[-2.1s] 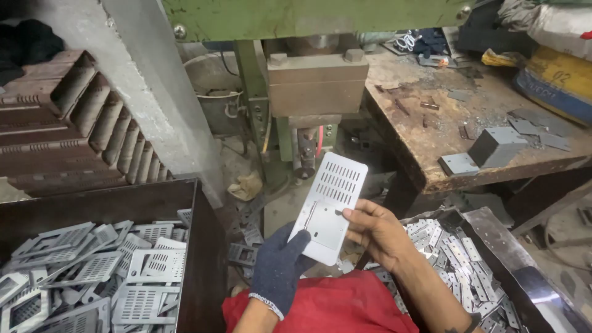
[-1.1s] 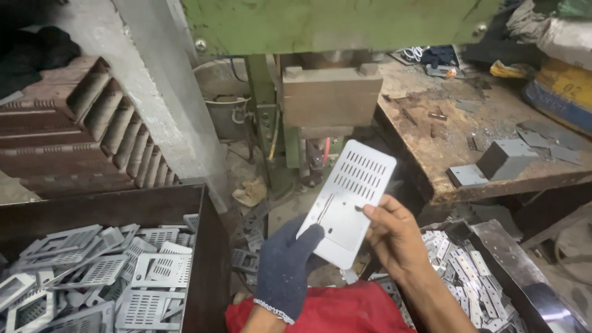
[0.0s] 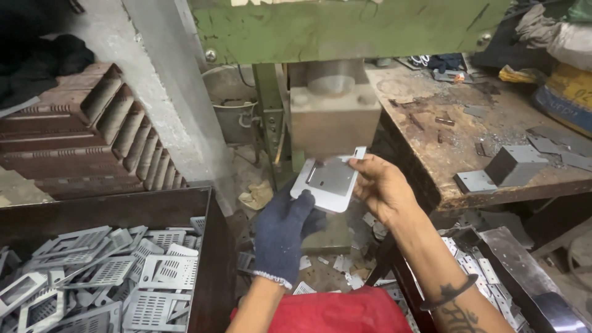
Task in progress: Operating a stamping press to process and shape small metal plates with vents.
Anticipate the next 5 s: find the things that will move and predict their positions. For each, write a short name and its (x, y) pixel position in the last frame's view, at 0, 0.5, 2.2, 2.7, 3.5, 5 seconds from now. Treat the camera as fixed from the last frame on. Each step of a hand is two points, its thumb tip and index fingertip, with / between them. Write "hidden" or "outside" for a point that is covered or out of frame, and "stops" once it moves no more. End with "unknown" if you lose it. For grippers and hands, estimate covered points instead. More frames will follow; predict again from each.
vented metal plate with square window: (159, 311) (159, 311) (159, 311) (139, 315) hidden hidden
left hand: (306, 196)/(307, 180) (311, 190)/(308, 171) (169, 307)/(155, 292) (198, 318)/(195, 309) (232, 250)/(241, 237) unknown

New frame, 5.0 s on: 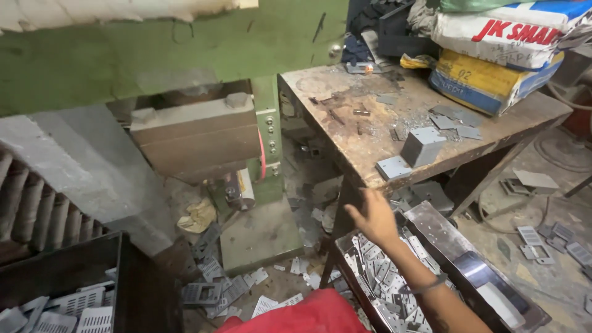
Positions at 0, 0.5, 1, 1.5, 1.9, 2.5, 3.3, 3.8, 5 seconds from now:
vented metal plate with square window: hidden hidden (242, 286) (257, 264) (255, 276) (229, 264) (226, 267) (219, 260) (204, 184)
small metal hinge: hidden hidden hidden (291, 270) (278, 281) (251, 278) (252, 276) (247, 271) hidden
right hand: (344, 211)/(360, 188) (360, 264)/(360, 246) (380, 252)/(375, 250) (309, 274)/(303, 265) (294, 289)/(291, 282) (286, 286)/(288, 274) (290, 278)/(282, 274) (288, 271)/(280, 269) (270, 175)/(266, 179)

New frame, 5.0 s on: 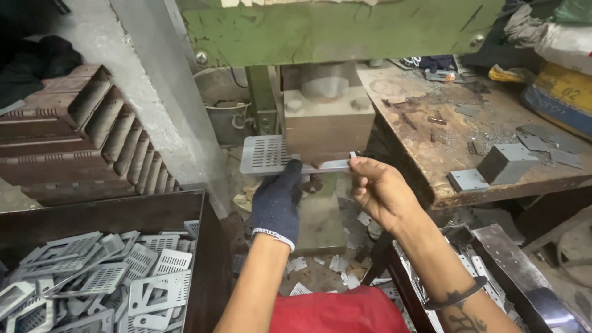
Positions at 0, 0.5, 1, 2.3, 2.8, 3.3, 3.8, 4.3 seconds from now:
vented metal plate with square window: (296, 157) (296, 159) (307, 157) (278, 226) (292, 248) (304, 268) (318, 238) (327, 239)
small grey metal door plate: (468, 179) (468, 179) (468, 179) (468, 179) (474, 175) (332, 234) (319, 254) (325, 255)
left hand: (293, 163)/(299, 163) (270, 171)/(274, 167) (282, 166)/(286, 165) (248, 188)/(253, 179) unknown
right hand: (357, 159)/(353, 162) (358, 163)/(355, 164) (368, 161)/(366, 162) (463, 181)/(495, 175) (462, 185)/(493, 177) (343, 256)/(354, 218) (339, 249)/(345, 226) (350, 246)/(348, 240)

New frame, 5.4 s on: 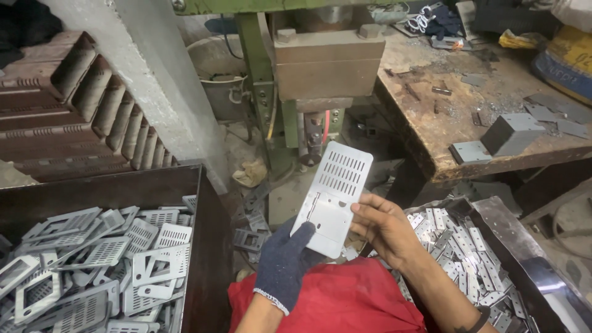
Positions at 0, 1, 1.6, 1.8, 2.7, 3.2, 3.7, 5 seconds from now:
vented metal plate with square window: (333, 199) (343, 189) (341, 190) (342, 189) (349, 166) (330, 151) (328, 150) (326, 141)
small metal hinge: (313, 206) (321, 199) (320, 200) (320, 199) (326, 172) (308, 147) (308, 147) (310, 138)
small grey metal door plate: (330, 215) (339, 209) (339, 210) (339, 209) (346, 184) (331, 150) (331, 148) (332, 138)
left hand: (307, 226)/(314, 219) (315, 221)/(325, 213) (316, 223)/(323, 214) (316, 222)/(323, 214) (322, 191)/(331, 183) (310, 158)/(312, 151) (309, 167)/(307, 148) (312, 157)/(307, 139)
right hand: (357, 207)/(351, 201) (370, 199)/(365, 190) (367, 197)/(364, 193) (368, 196)/(363, 191) (376, 169)/(372, 161) (358, 132)/(354, 129) (359, 129)/(355, 128) (356, 116)/(353, 117)

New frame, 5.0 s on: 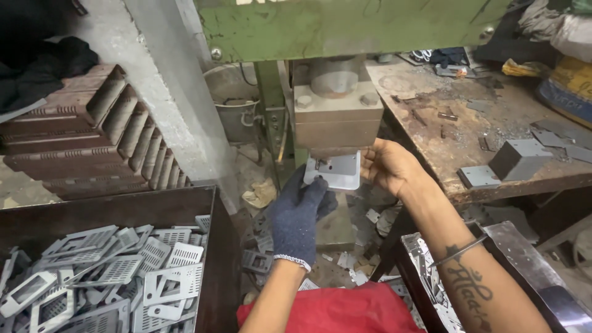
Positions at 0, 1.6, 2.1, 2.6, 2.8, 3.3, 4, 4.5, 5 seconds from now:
vented metal plate with square window: (172, 284) (172, 284) (130, 253) (193, 245) (271, 249) (325, 248) (325, 239) (313, 235) (309, 223)
small metal hinge: hidden hidden hidden hidden (402, 231) (355, 255) (343, 257) (335, 247) (331, 236)
left hand: (319, 184)/(314, 167) (203, 291)/(190, 273) (159, 253)/(143, 262) (205, 260)/(203, 239) (266, 259)/(270, 240) (321, 267)/(322, 244) (318, 259)/(321, 245) (305, 249)/(305, 234) (297, 241)/(296, 222)

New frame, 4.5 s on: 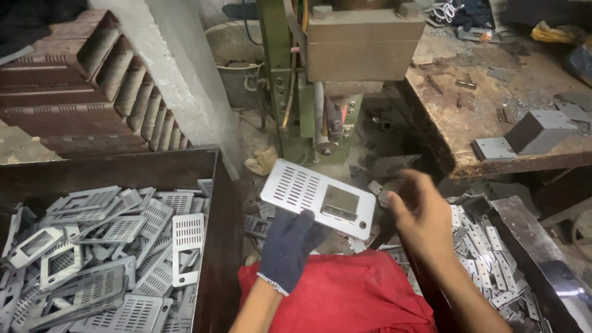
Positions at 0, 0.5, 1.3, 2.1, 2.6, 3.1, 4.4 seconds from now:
vented metal plate with square window: (318, 199) (314, 186) (314, 186) (318, 187) (321, 167) (317, 110) (328, 115)
small metal hinge: (339, 213) (336, 201) (338, 200) (343, 203) (347, 181) (342, 112) (353, 117)
left hand: (308, 214)/(309, 199) (300, 204)/(300, 185) (303, 207)/(302, 195) (307, 206)/(308, 196) (311, 188)/(311, 176) (305, 116)/(305, 121) (290, 124)/(292, 121)
right hand: (393, 194)/(402, 173) (365, 218)/(360, 211) (372, 217)/(364, 210) (380, 207)/(371, 199) (390, 185)/(380, 178) (385, 112)/(382, 114) (391, 117)/(390, 122)

